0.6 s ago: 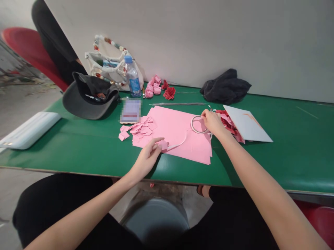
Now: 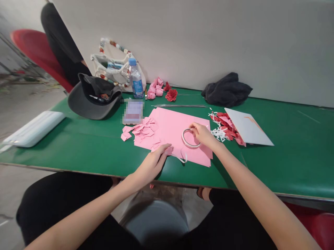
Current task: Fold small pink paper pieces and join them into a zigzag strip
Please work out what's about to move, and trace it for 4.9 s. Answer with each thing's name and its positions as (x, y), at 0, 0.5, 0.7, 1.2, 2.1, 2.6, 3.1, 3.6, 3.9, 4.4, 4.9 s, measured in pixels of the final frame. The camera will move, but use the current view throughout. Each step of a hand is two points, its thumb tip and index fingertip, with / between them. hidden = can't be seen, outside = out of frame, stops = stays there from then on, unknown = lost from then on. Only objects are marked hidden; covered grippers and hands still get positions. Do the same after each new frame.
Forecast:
white tape roll: (191, 138) (191, 138) (191, 138) (191, 139) (209, 129) (220, 121) (214, 124) (208, 127) stops
folded pink paper piece: (168, 149) (167, 149) (168, 149) (158, 139) (154, 157) (155, 156) (157, 163) (152, 163) (151, 162) (148, 164) (150, 161)
left hand: (169, 153)/(173, 146) (167, 152)/(172, 145) (167, 151)/(172, 145) (158, 140)/(161, 136) (157, 157)/(158, 157) (159, 161)/(160, 156) (158, 165)/(159, 165) (153, 164)/(157, 167) (151, 163)/(156, 166) (148, 165)/(154, 166) (143, 174)/(156, 168)
right hand: (192, 129)/(189, 131) (193, 129)/(189, 131) (193, 130)/(189, 131) (194, 129)/(190, 131) (214, 124)/(215, 121) (225, 119)/(228, 118) unknown

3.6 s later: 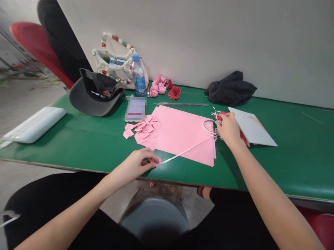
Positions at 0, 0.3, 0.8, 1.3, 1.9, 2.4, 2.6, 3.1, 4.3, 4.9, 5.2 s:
folded pink paper piece: (156, 162) (155, 161) (152, 162) (153, 159) (150, 159) (149, 159) (149, 160) hidden (148, 158) stops
folded pink paper piece: hidden hidden hidden hidden (147, 150) (147, 150) (149, 150) (163, 143) (156, 156) stops
left hand: (157, 163)/(161, 166) (155, 162)/(160, 165) (152, 163)/(157, 164) (146, 172)/(159, 166) (139, 176)/(154, 164) (145, 175)/(154, 165) (147, 173)/(154, 164) (151, 173)/(155, 164) (149, 172)/(153, 167) stops
right hand: (215, 122)/(213, 118) (155, 147)/(151, 148) (150, 148)/(150, 152) (152, 154)/(147, 151) (160, 151)/(148, 151) (157, 152)/(148, 154) (157, 148)/(151, 147) (163, 140)/(162, 138) (152, 152)/(154, 153) stops

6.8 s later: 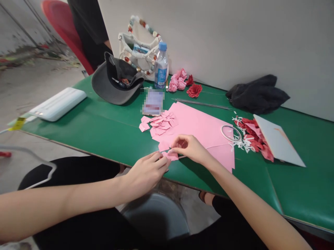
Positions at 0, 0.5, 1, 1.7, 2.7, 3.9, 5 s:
folded pink paper piece: (163, 147) (163, 147) (165, 146) (185, 150) (182, 153) stops
left hand: (164, 170)/(167, 167) (164, 172)/(174, 163) (162, 172)/(177, 162) (171, 169)/(179, 162) (173, 170)/(179, 161) stops
right hand: (170, 152)/(173, 150) (167, 144)/(164, 140) (165, 148)/(163, 142) (183, 144)/(183, 145) (179, 147)/(179, 150) (179, 148)/(178, 150) (181, 152)/(185, 152)

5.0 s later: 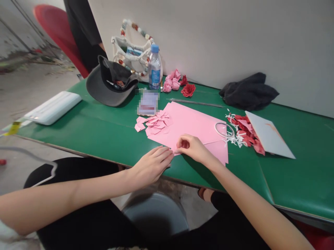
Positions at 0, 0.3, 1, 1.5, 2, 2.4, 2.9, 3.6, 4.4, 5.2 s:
white tape roll: (224, 130) (224, 130) (224, 130) (221, 130) (225, 118) (251, 145) (260, 167) (260, 168) stops
folded pink paper piece: (175, 151) (172, 154) (167, 150) (168, 150) (168, 150) (168, 151) (173, 154) stops
folded pink paper piece: hidden hidden hidden hidden hidden hidden hidden hidden (182, 149) (188, 144)
left hand: (169, 165)/(176, 157) (169, 168)/(177, 158) (163, 166)/(168, 158) (165, 166)/(169, 158) (165, 166)/(169, 158) (165, 167)/(169, 159) (168, 170)/(173, 162) (167, 168)/(175, 160) stops
right hand: (176, 150)/(179, 149) (166, 133)/(168, 130) (186, 129)/(181, 126) (225, 126)/(224, 126) (232, 115)/(230, 117) (259, 143)/(260, 144) (268, 172)/(271, 176) (232, 154)/(226, 153) (182, 146)/(177, 141) (189, 141)/(186, 138)

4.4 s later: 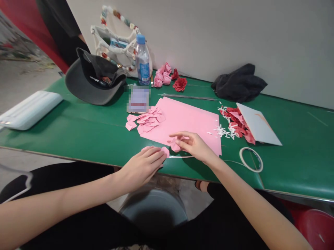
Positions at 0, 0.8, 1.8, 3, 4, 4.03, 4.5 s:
folded pink paper piece: (146, 149) hidden (146, 149) hidden hidden hidden (134, 151)
folded pink paper piece: (175, 145) (181, 140) (173, 152) (173, 153) (172, 153) (172, 153) (164, 153)
folded pink paper piece: hidden hidden hidden hidden (163, 122) (163, 122) (173, 122)
left hand: (161, 166)/(170, 158) (162, 165)/(170, 158) (163, 166)/(169, 158) (163, 167)/(170, 158) (160, 168)/(170, 159) (159, 168)/(170, 159) (155, 165)/(163, 159)
right hand: (175, 142)/(170, 138) (182, 136)/(179, 133) (171, 147)/(171, 149) (170, 148)/(170, 150) (164, 123)/(163, 120) (162, 121)/(162, 118) (172, 122)/(168, 115)

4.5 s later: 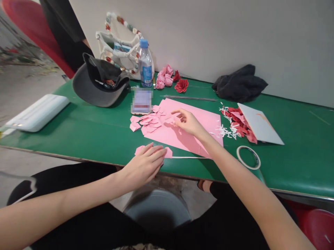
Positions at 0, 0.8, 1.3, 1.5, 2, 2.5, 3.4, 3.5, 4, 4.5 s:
folded pink paper piece: (176, 122) (198, 133) (177, 149) (175, 151) (176, 153) stops
folded pink paper piece: hidden (184, 129) (184, 129) (184, 129) (184, 129) (184, 129) (184, 129) (184, 129) (190, 139) (189, 148)
left hand: (160, 164)/(167, 159) (164, 164)/(173, 157) (169, 164)/(173, 160) (169, 165)/(172, 160) (169, 165)/(172, 159) (170, 167)/(174, 158) (171, 166)/(177, 159) (171, 166)/(177, 160) (173, 166)/(180, 160) (176, 167)/(182, 160)
right hand: (175, 123)/(171, 115) (197, 134)/(193, 128) (175, 145)/(176, 145) (173, 147)/(176, 146) (173, 150)/(176, 149) (173, 150)/(175, 149) (180, 134)/(179, 131) (182, 129)/(180, 123) (189, 137)/(185, 134) (184, 145)/(183, 144)

